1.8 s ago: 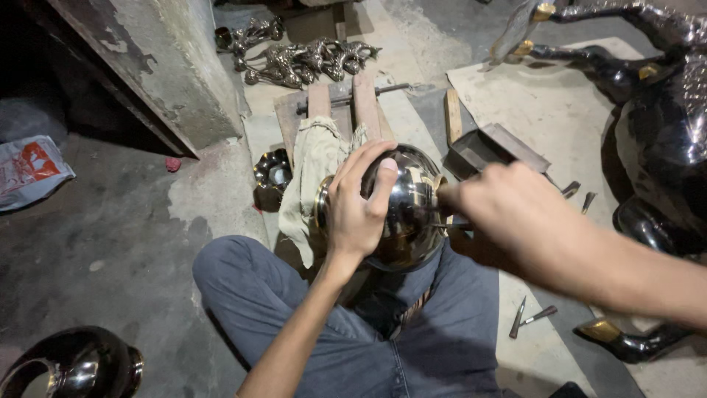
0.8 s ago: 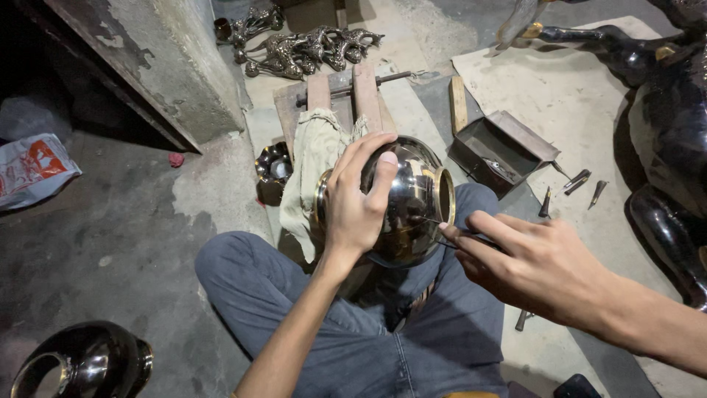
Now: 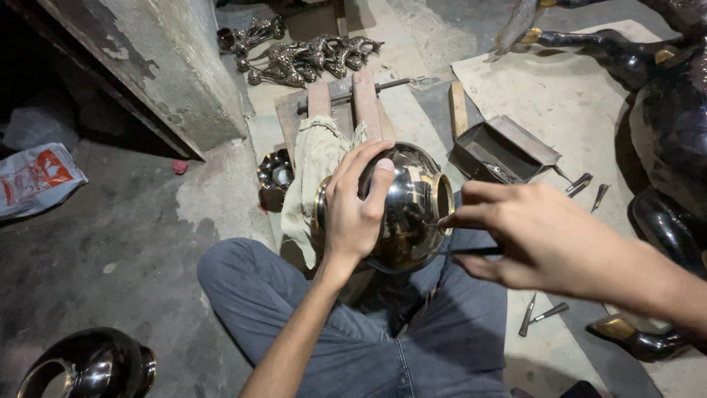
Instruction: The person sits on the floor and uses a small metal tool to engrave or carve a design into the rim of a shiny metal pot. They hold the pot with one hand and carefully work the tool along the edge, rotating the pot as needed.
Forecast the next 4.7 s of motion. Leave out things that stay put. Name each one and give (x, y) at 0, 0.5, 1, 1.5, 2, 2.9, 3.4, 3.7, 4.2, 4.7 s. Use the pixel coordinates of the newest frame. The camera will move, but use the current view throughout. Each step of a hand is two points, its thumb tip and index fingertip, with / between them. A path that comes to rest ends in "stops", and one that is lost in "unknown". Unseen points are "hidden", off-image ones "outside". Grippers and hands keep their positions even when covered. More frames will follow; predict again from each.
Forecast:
shiny black metal pot with brass rim: (390, 207) (389, 212) (387, 215) (383, 225) (382, 226) (383, 224) (385, 225) (386, 224) (388, 214) (388, 213)
dark metal divider compass: (477, 241) (487, 202) (492, 202) (486, 223) (480, 221) (467, 199) (462, 193) (458, 189) (453, 206) (459, 205)
left hand: (385, 162)/(388, 144) (377, 174)/(377, 152) (372, 186)/(371, 160) (362, 225)/(358, 187) (361, 234)/(358, 194) (366, 228)/(362, 190) (370, 227)/(365, 190) (370, 225)/(367, 188) (379, 202)/(375, 170) (380, 201)/(376, 167)
right hand: (455, 259)/(443, 212) (484, 190)/(468, 163) (470, 213)/(476, 176) (466, 242)/(459, 200) (455, 236)/(449, 196) (447, 217)/(442, 182) (448, 214)/(450, 180) (447, 213)/(453, 173) (488, 209)/(437, 203) (484, 224)/(444, 211)

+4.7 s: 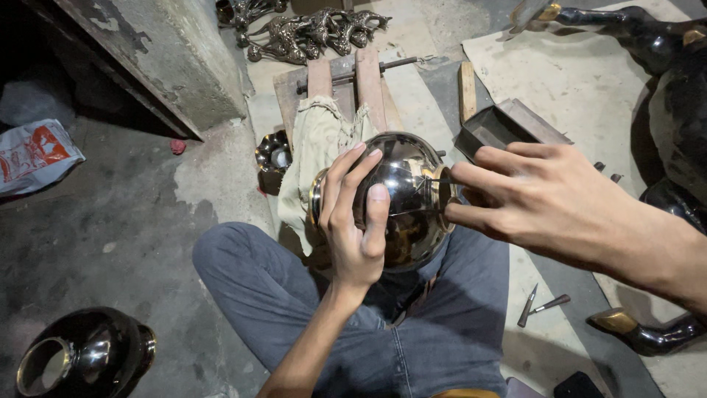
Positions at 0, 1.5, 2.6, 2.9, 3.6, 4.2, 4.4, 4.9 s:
dark metal divider compass: (462, 196) (499, 230) (474, 145) (504, 157) (490, 255) (484, 254) (473, 244) (456, 232)
left hand: (378, 190)/(375, 154) (378, 163)/(379, 135) (390, 169)/(386, 147) (424, 149)/(421, 130) (422, 146)/(422, 130) stops
right hand: (487, 216)/(446, 201) (482, 242)/(488, 205) (464, 150)/(488, 132) (495, 167)/(507, 144) (469, 261)/(478, 234) (462, 260)/(474, 232) (455, 257)/(466, 226) (443, 251)/(474, 231)

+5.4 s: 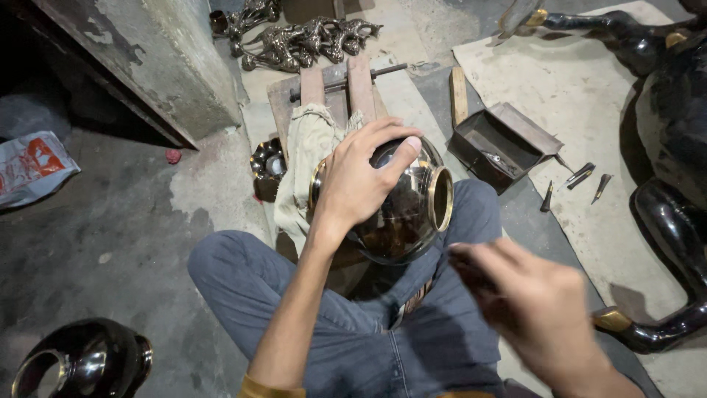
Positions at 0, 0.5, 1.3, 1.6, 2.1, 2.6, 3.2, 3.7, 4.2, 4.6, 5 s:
dark metal divider compass: (468, 270) (480, 256) (477, 256) (465, 246) (448, 234) (436, 260) (458, 290) (456, 264) (463, 257) (495, 233) (465, 138)
right hand: (459, 276)/(456, 244) (456, 264)/(470, 235) (455, 262)/(468, 233) (449, 260)/(460, 228) (437, 253)/(450, 221) (443, 276)/(427, 246) (429, 285)/(438, 264) (449, 281)/(437, 244) (453, 273)/(436, 243) (466, 247)/(461, 222) (465, 119)/(462, 99)

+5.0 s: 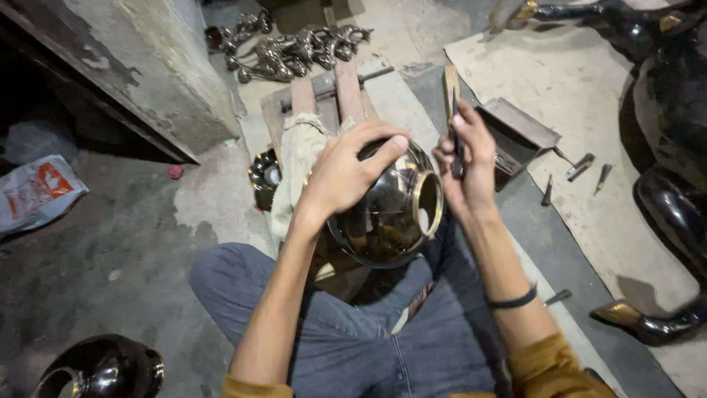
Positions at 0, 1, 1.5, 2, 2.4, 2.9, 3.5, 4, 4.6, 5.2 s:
shiny black metal pot with brass rim: (380, 201) (369, 210) (372, 206) (371, 202) stops
dark metal divider compass: (457, 138) (456, 175) (464, 184) (482, 220) (465, 241) (462, 242) (433, 216) (431, 214) (439, 251) (465, 283)
left hand: (403, 143)/(404, 136) (354, 225)/(335, 181) (392, 206)/(391, 175) (383, 163)/(389, 146) (390, 159)/(394, 144) (391, 158)/(394, 142) (389, 157)/(394, 142) (392, 155)/(395, 141) stops
right hand: (456, 119)/(453, 99) (454, 159)/(472, 141) (456, 167)/(474, 158) (454, 231)/(462, 184) (444, 253)/(449, 218) (441, 256)/(448, 221) (433, 239)/(437, 200) (437, 233)/(435, 194) (453, 283)/(435, 262) (461, 310)/(462, 290)

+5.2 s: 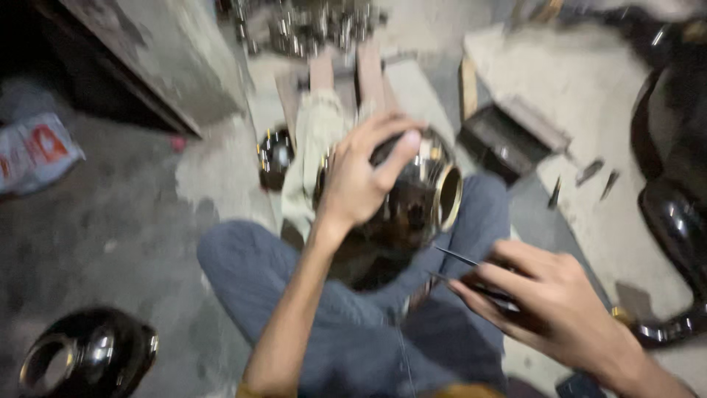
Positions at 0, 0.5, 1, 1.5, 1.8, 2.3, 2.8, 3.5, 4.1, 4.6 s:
dark metal divider compass: (475, 276) (472, 249) (468, 249) (464, 250) (466, 245) (465, 242) (466, 133) (489, 145) (482, 158) (469, 166)
left hand: (414, 137)/(419, 126) (410, 142)/(417, 125) (411, 142)/(417, 125) (411, 141)/(416, 124) (409, 139)/(415, 126) (409, 141)/(415, 126) (375, 171)/(390, 131) (398, 112)/(411, 126) (344, 187)/(358, 132) (351, 96)/(359, 103)
right hand: (469, 304)/(472, 283) (453, 266)/(466, 220) (448, 268)/(449, 224) (446, 265)/(449, 222) (449, 262)/(444, 223) (452, 259)/(446, 226) (465, 126)/(466, 109) (467, 157)/(503, 133) (459, 162)/(501, 133) (458, 179)/(482, 140)

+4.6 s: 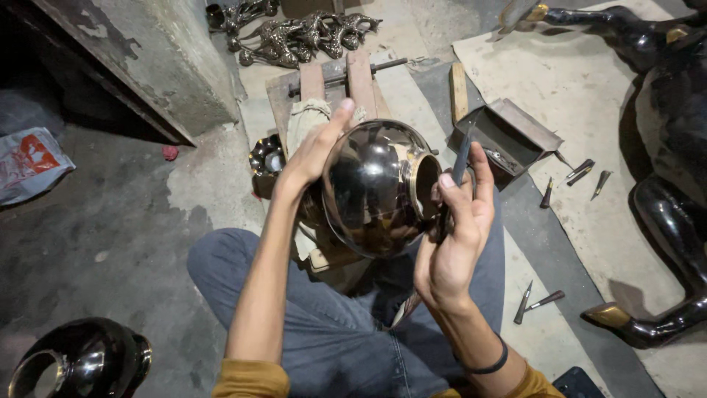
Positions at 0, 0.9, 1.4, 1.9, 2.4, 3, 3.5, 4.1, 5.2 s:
dark metal divider compass: (460, 171) (483, 243) (479, 236) (479, 235) (480, 235) (479, 235) (478, 235) (478, 235) (453, 200)
left hand: (342, 103)/(350, 109) (397, 177)/(401, 154) (396, 173)/(401, 153) unknown
right hand: (449, 184)/(472, 145) (462, 256)/(469, 210) (454, 250)/(465, 210) (455, 249)/(465, 209) (455, 249)/(465, 211) (456, 247)/(464, 211) (456, 250)/(466, 212) (454, 250)/(464, 211) (441, 222)/(458, 184)

